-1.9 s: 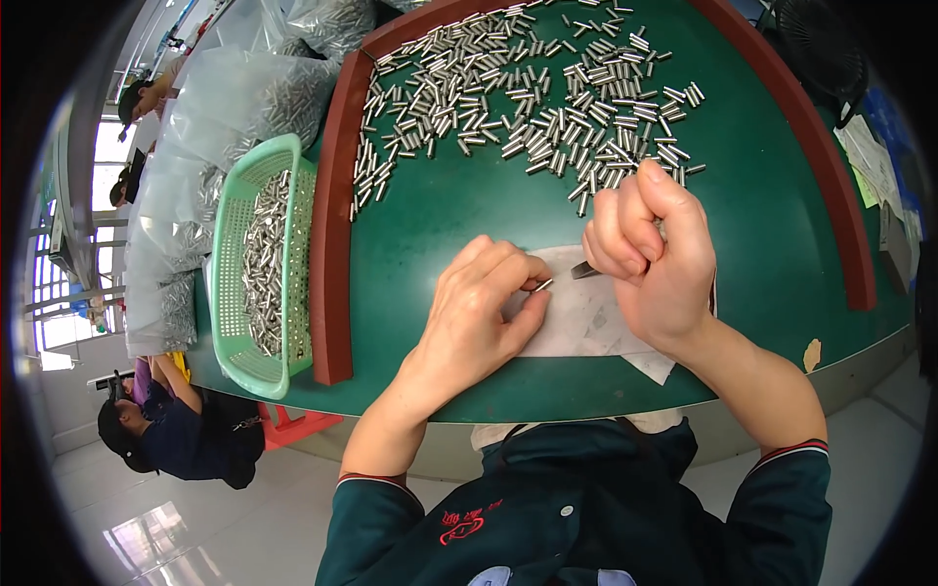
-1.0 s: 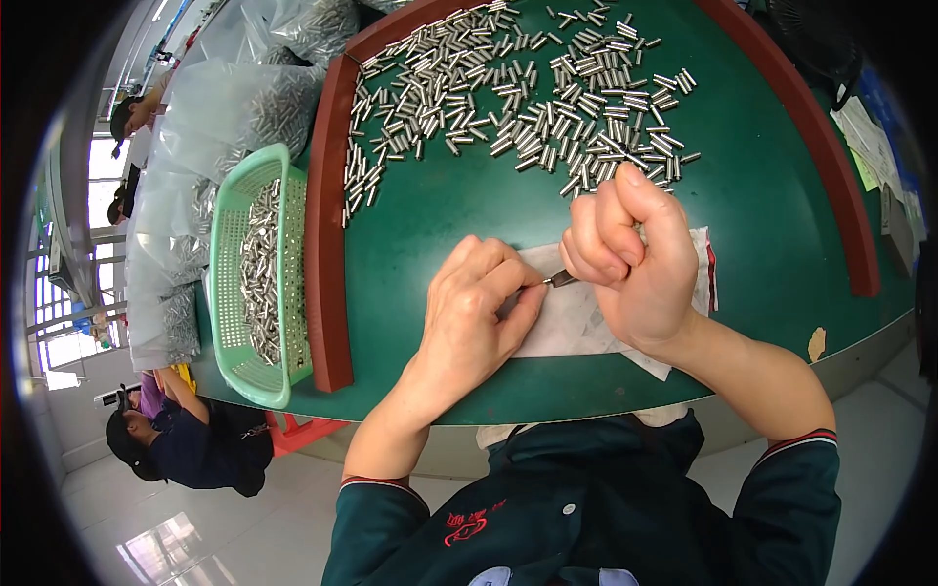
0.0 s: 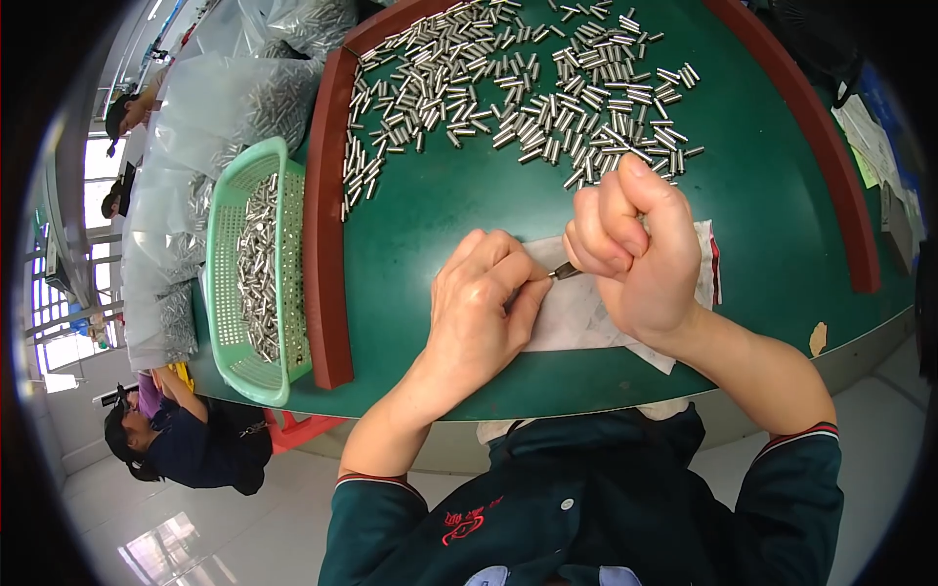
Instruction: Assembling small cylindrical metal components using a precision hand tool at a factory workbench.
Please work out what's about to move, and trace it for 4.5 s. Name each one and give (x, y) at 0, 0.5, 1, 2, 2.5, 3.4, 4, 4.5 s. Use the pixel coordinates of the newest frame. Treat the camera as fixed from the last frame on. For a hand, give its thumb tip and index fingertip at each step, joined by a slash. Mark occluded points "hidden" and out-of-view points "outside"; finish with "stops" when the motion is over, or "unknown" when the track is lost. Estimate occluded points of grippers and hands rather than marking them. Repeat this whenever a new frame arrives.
metal hand tool with flat blade: (567, 270) (567, 270) (579, 264) (584, 259) (587, 261) (600, 256) (593, 256) (606, 251)
small metal cylinder: (550, 274) (550, 274) (508, 238) hidden hidden hidden hidden hidden
small metal cylinder: hidden hidden hidden (452, 135) (475, 182) (569, 264) (570, 262) (567, 257)
left hand: (534, 285)/(532, 283) (533, 283)/(531, 282) (502, 247)/(501, 241) (452, 145)/(434, 150) (466, 188)/(477, 182) (558, 274)/(547, 265) (551, 272)/(538, 276) (552, 265)/(539, 264)
right hand: (627, 160)/(641, 242) (631, 156)/(645, 240) (646, 165)/(661, 251) (641, 153)/(656, 239) (642, 158)/(657, 243) (663, 149)/(675, 237) (644, 157)/(656, 249) (659, 139)/(671, 226)

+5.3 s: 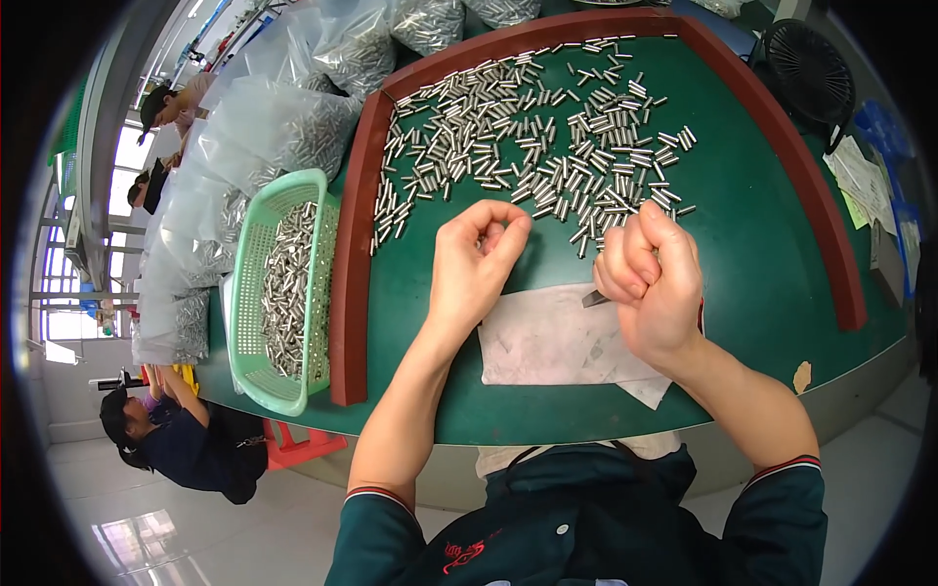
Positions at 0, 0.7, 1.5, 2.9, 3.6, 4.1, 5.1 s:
small metal cylinder: hidden (536, 236) (528, 245) (567, 316) (569, 313) (521, 262) hidden
left hand: (520, 226)/(517, 228) (523, 245)/(519, 240) (520, 255)/(527, 243) (549, 325)/(538, 324) (550, 323)/(544, 325) (512, 269)/(519, 259) (538, 289)/(529, 285)

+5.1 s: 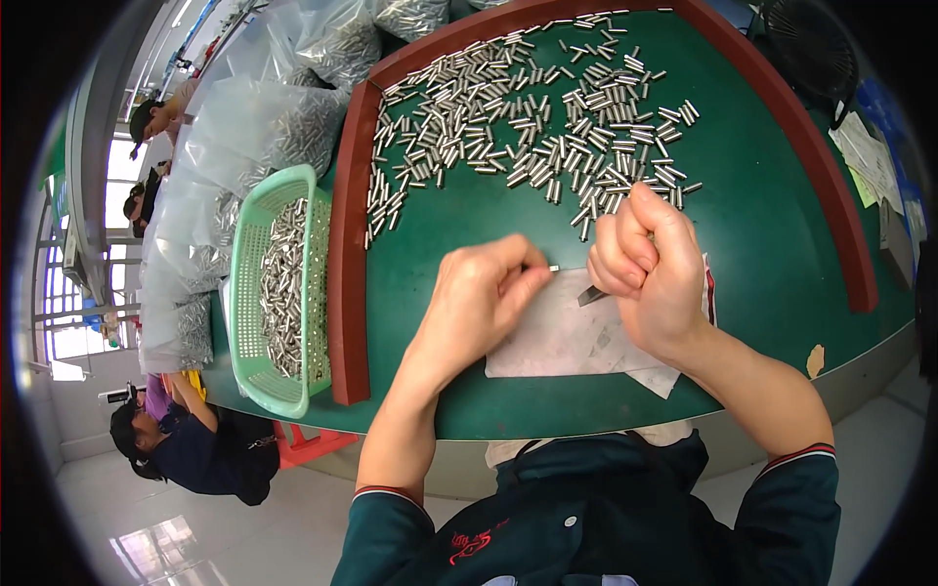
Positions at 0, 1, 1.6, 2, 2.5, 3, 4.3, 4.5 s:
metal hand tool with flat blade: (591, 294) (575, 286) (572, 288) (571, 288) stops
small metal cylinder: (553, 268) (558, 289) (559, 290) (560, 288) (506, 238) hidden hidden hidden
small metal cylinder: hidden hidden hidden hidden hidden (485, 168) (557, 298) (556, 297)
left hand: (536, 275)/(527, 271) (544, 298)/(533, 297) (545, 297)/(533, 298) (544, 298)/(528, 302) (490, 237)/(505, 240) (472, 189)/(469, 173) (545, 303)/(527, 302) (545, 302)/(527, 302)

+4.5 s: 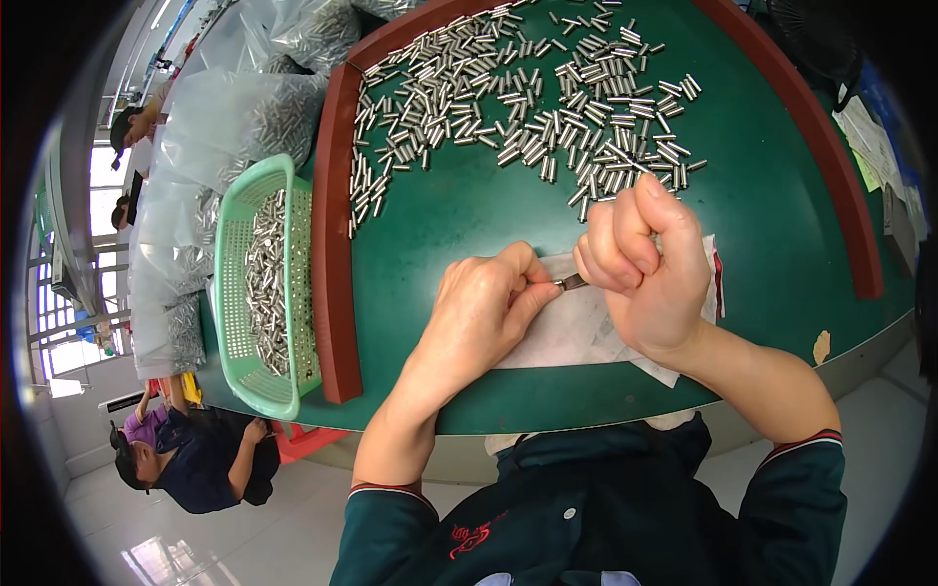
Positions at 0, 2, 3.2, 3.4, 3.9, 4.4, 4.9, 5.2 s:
metal hand tool with flat blade: (573, 281) (590, 269) (591, 274) (585, 282) (581, 288) (579, 288) (573, 290) (716, 273)
left hand: (547, 288)/(527, 288) (446, 174)/(465, 198) (538, 314)/(523, 295) (543, 307)/(527, 297) (544, 304)/(531, 299) (546, 302)/(533, 301) (546, 302)/(533, 300) (534, 293)/(524, 289)
right hand: (644, 180)/(650, 260) (648, 163)/(660, 244) (654, 164)/(666, 251) (653, 167)/(664, 253) (637, 177)/(652, 259) (638, 177)/(652, 260) (589, 191)/(621, 271) (614, 263)/(660, 287)

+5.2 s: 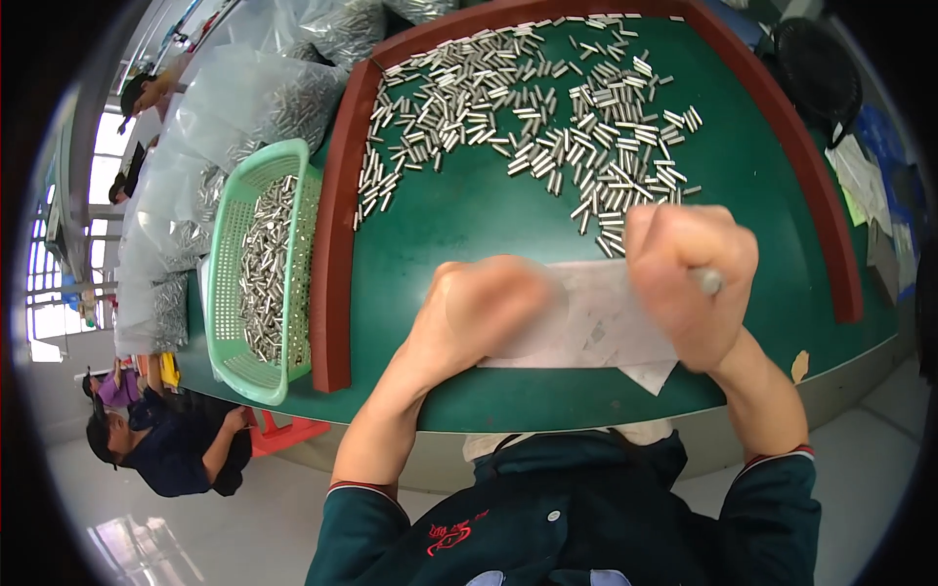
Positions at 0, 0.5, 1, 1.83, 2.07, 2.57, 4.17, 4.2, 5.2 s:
metal hand tool with flat blade: (708, 281) (611, 310) (635, 286) (762, 475) (809, 452) (710, 337) (634, 244) (633, 245) (576, 290)
small metal cylinder: (557, 296) (559, 295) (565, 287) hidden hidden (541, 259) hidden hidden hidden
left hand: (533, 298)/(523, 293) (543, 304)/(535, 290) (548, 299)/(538, 288) (459, 234)/(485, 221) (522, 263)/(543, 258) (528, 265)/(544, 262) (524, 222)/(524, 212) (529, 242)/(532, 230) unknown
right hand: (621, 264)/(657, 293) (574, 303)/(582, 296) (614, 270)/(617, 271) (748, 478)/(753, 480) (813, 430)/(806, 438) (829, 285)/(782, 327) (699, 140)/(700, 195) (699, 142)/(700, 197) (647, 186)/(642, 266)

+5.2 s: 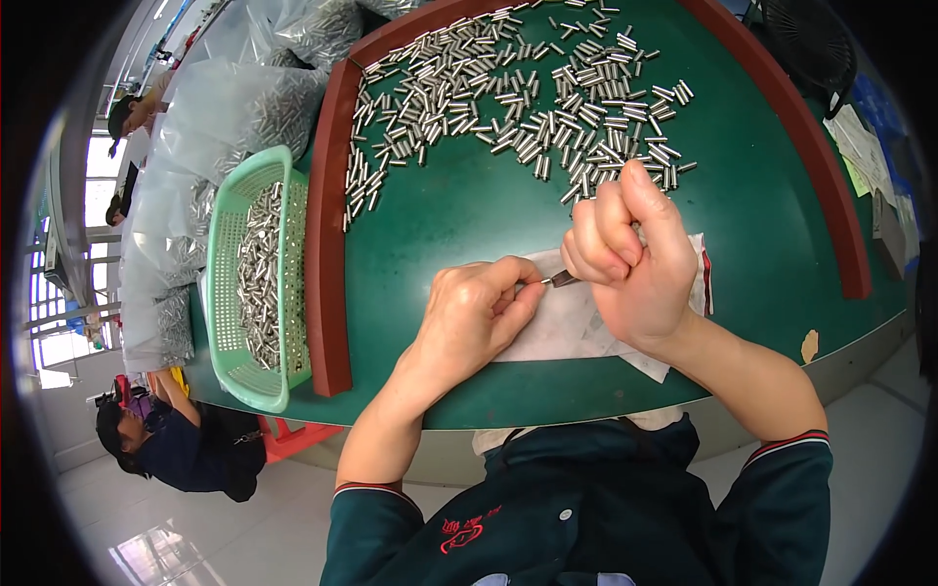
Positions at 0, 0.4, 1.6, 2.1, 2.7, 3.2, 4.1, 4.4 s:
metal hand tool with flat blade: (564, 278) (562, 275) (557, 275) (554, 279) (556, 285) (561, 290) (569, 299) (568, 300)
small metal cylinder: hidden (545, 280) hidden (458, 226) hidden hidden hidden hidden
pile of small metal cylinders: (595, 125) (595, 125) (595, 125) (595, 125) (595, 125) (595, 125) (588, 122) (563, 123)
right hand: (632, 164)/(633, 249) (632, 162)/(637, 248) (612, 176)/(627, 262) (615, 173)/(630, 255) (612, 183)/(628, 262) (552, 310)/(586, 342) (533, 397)/(571, 391) (532, 395)/(566, 389)

